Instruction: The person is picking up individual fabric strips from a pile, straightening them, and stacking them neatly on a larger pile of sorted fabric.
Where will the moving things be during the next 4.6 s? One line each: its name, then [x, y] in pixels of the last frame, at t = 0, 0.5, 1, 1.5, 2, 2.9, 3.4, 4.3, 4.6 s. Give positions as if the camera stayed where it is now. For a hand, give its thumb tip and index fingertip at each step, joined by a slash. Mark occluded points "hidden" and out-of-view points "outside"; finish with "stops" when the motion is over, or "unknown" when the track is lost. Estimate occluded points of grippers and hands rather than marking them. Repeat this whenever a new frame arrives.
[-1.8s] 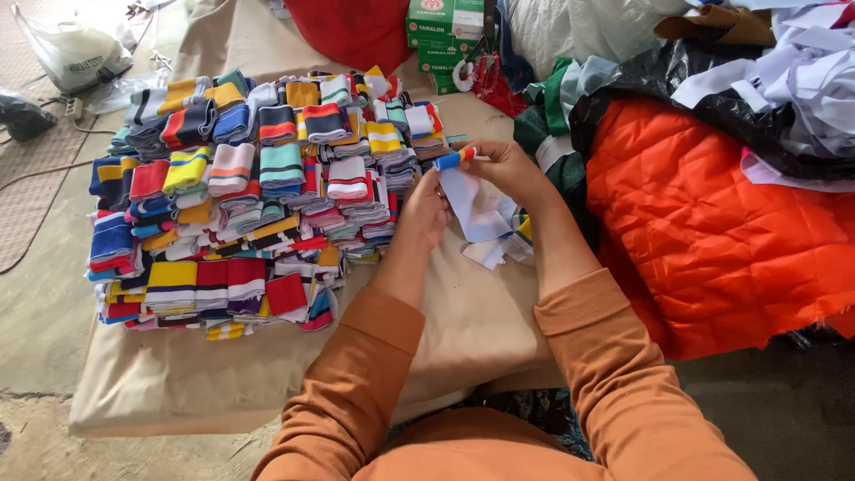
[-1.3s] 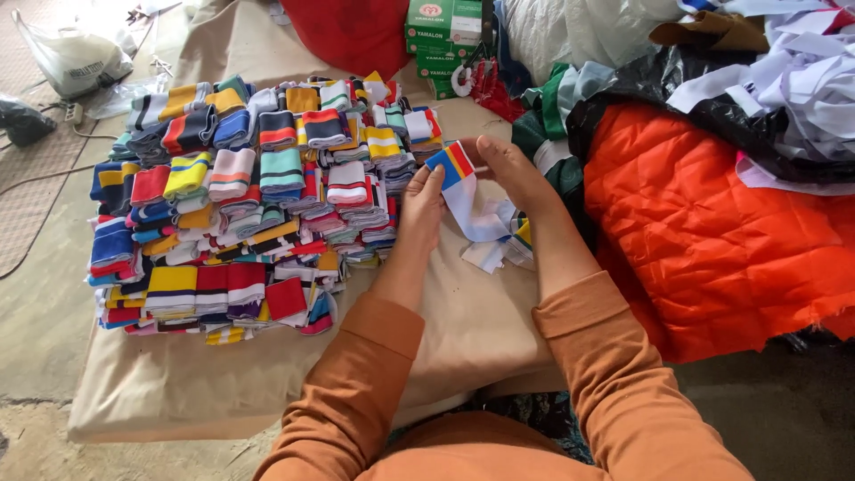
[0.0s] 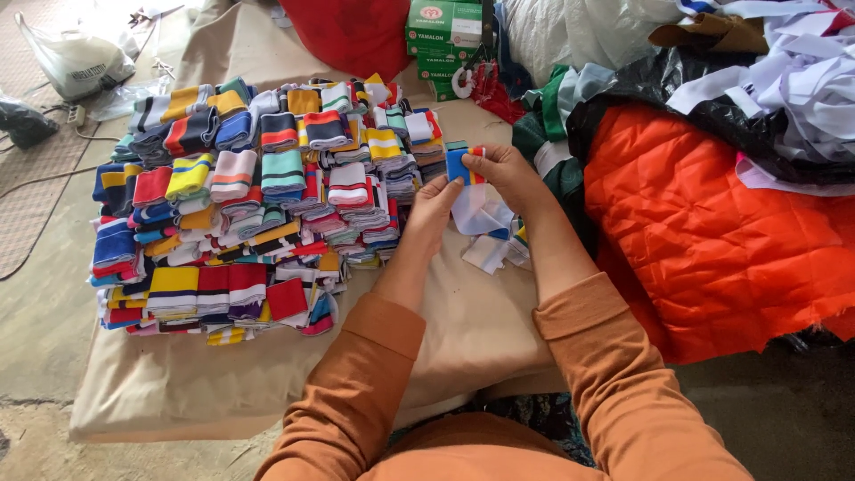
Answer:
blue, yellow and red striped fabric strip with white backing: [472, 190] [469, 186] [463, 193] [457, 187] [459, 183] [472, 181] [492, 199] [467, 211] [470, 202]
left hand: [463, 178]/[466, 174] [461, 176]/[467, 186] [445, 168]/[456, 180] [436, 168]/[442, 170] [455, 178]/[449, 152] [478, 189]/[478, 185] [491, 212]/[497, 207] [478, 194]/[474, 192] [494, 218]/[492, 213]
right hand: [461, 156]/[457, 160] [462, 149]/[463, 154] [450, 173]/[443, 168] [473, 145]/[453, 132] [453, 156]/[445, 164] [471, 148]/[463, 149] [503, 126]/[488, 122] [484, 134]/[475, 164] [483, 149]/[458, 164]

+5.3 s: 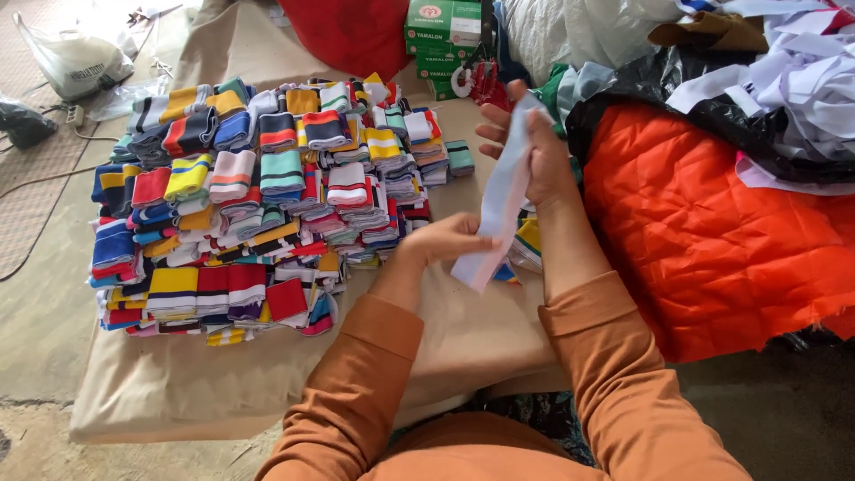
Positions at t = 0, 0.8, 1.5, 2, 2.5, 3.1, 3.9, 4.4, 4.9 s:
blue, yellow and red striped fabric strip with white backing: [505, 194] [480, 195] [478, 200] [472, 204] [467, 212] stops
left hand: [504, 241]/[493, 248] [488, 209]/[484, 210] [483, 189]/[488, 191] [471, 181]/[483, 191] [431, 163]/[461, 173] [456, 173]/[464, 171] [453, 177]/[460, 191] [429, 169]/[447, 177] [442, 170]/[446, 169]
right hand: [533, 111]/[514, 84] [471, 145]/[468, 144] [482, 141]/[473, 134] [459, 160]/[457, 155] [457, 178]/[437, 163] [467, 151]/[453, 163] [457, 155]/[456, 153] [458, 181]/[446, 172] [464, 180]/[451, 168]

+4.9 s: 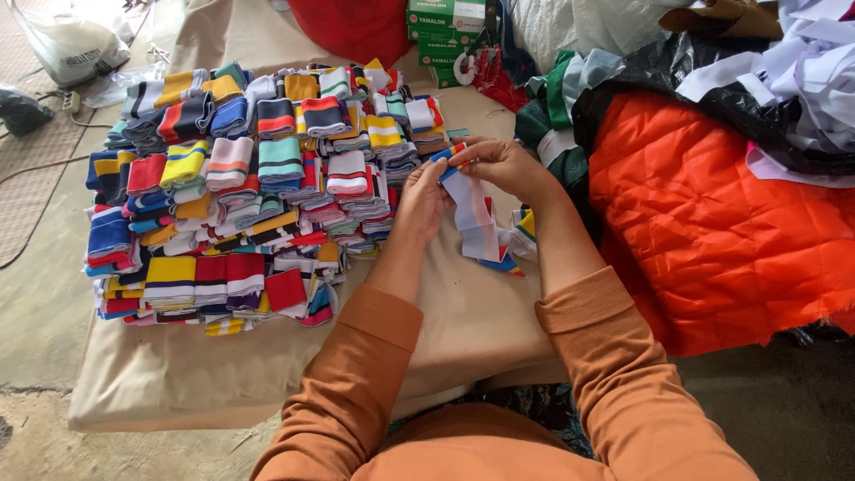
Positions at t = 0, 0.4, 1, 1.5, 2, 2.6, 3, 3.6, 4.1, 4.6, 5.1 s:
blue, yellow and red striped fabric strip with white backing: [466, 198] [466, 197] [466, 193] [466, 194] [468, 191] [466, 197] [467, 194] [464, 191] [462, 189] [479, 184] [464, 195]
left hand: [444, 159]/[447, 159] [445, 162]/[450, 152] [450, 160]/[439, 131] [460, 162]/[468, 162] [457, 164]/[463, 172] [452, 158]/[455, 171] [435, 146]/[443, 172] [446, 155]/[446, 148] [443, 153]/[443, 143] [501, 205]/[502, 209] [454, 158]/[463, 168]
right hand: [465, 170]/[453, 158] [473, 163]/[453, 156] [462, 139]/[449, 144] [465, 142]/[454, 150] [458, 143]/[457, 146] [461, 160]/[451, 153] [468, 159]/[448, 153] [469, 135]/[441, 133] [458, 151]/[446, 149] [487, 127]/[488, 120] [468, 139]/[467, 136]

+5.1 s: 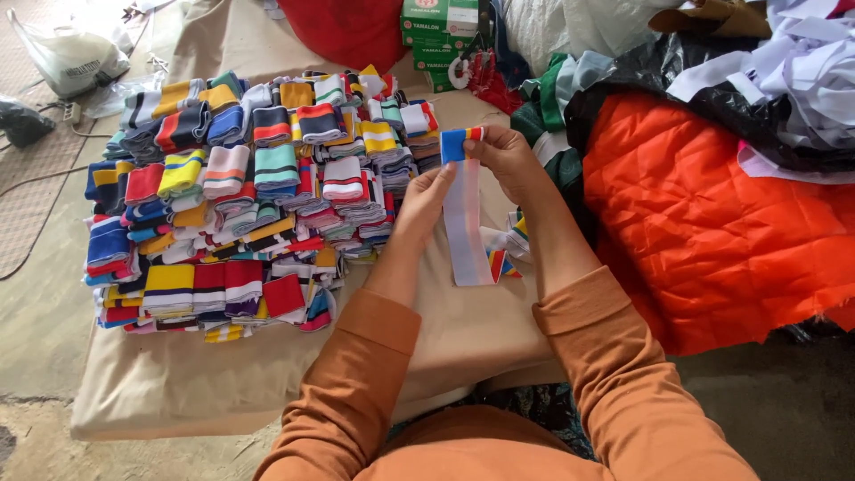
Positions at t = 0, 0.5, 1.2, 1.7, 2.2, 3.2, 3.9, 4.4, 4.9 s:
left hand: [452, 161]/[461, 171] [440, 160]/[450, 171] [435, 157]/[441, 157] [438, 157]/[442, 149] [438, 157]/[440, 146] [440, 160]/[447, 169] [433, 158]/[436, 153] [439, 157]/[440, 146] [450, 161]/[456, 167]
right hand: [466, 142]/[465, 139] [453, 158]/[446, 153] [469, 155]/[449, 137] [466, 136]/[449, 128] [455, 143]/[441, 151] [454, 157]/[450, 152] [478, 130]/[458, 126] [452, 141]/[441, 144] [455, 146]/[452, 144]

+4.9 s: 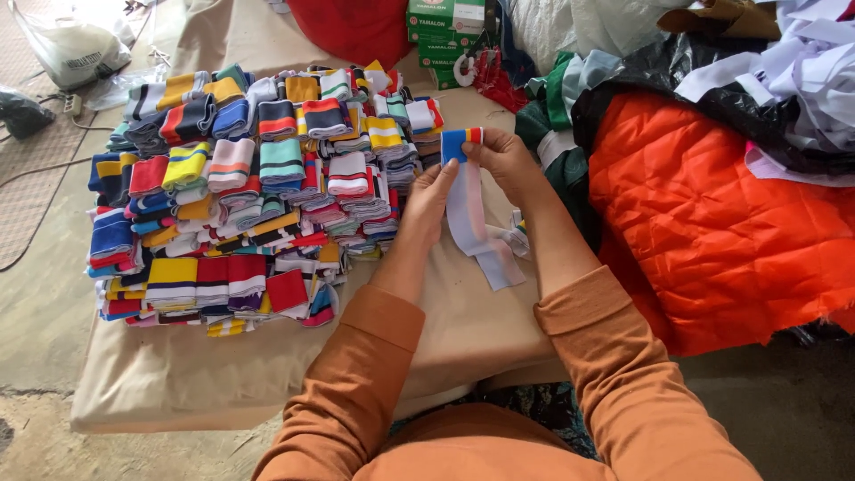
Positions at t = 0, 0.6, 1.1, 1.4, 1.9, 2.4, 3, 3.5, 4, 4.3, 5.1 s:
blue, yellow and red striped fabric strip with white backing: [466, 199] [470, 210] [468, 207] [467, 208] [470, 206] [472, 206] [464, 191] [462, 189] [461, 185] [465, 179] [457, 176]
left hand: [454, 159]/[460, 165] [436, 153]/[444, 170] [441, 152]/[445, 151] [441, 153]/[444, 149] [450, 158]/[449, 142] [453, 163]/[455, 173] [441, 155]/[444, 148] [442, 155]/[446, 147] [440, 153]/[443, 141] [455, 160]/[463, 163] [441, 155]/[447, 155]
right hand: [460, 144]/[456, 142] [463, 161]/[448, 150] [478, 135]/[454, 120] [464, 139]/[449, 120] [456, 151]/[450, 148] [458, 156]/[453, 149] [488, 124]/[461, 112] [463, 139]/[441, 139] [453, 148]/[452, 149] [465, 139]/[460, 138] [477, 138]/[455, 125]

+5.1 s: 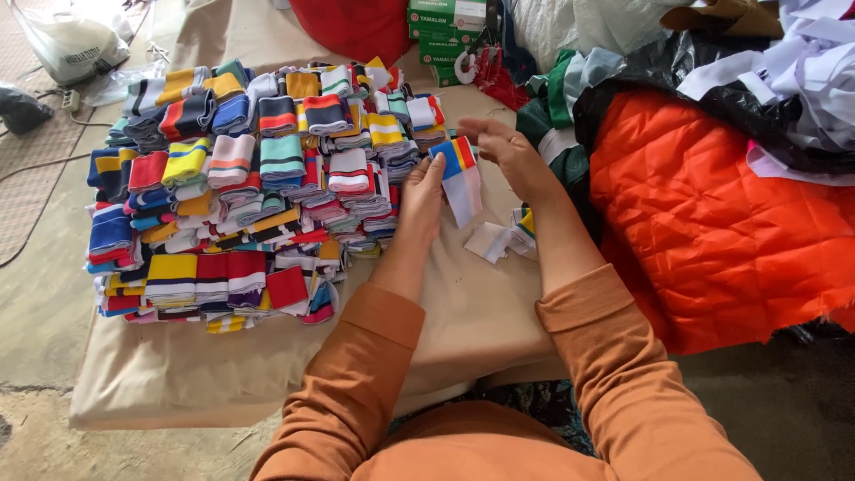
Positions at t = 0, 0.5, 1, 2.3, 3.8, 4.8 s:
blue, yellow and red striped fabric strip with white backing: [458, 174] [457, 169] [459, 170] [455, 167] [451, 164] [471, 156]
left hand: [442, 152]/[448, 152] [449, 155]/[453, 149] [450, 152]/[450, 135] [447, 155]/[451, 151] [423, 150]/[450, 160] [452, 165]/[451, 144]
right hand: [479, 135]/[456, 122] [480, 121]/[458, 120] [455, 151]/[447, 153] [471, 130]/[454, 119] [471, 151]/[452, 142] [472, 151]/[473, 148]

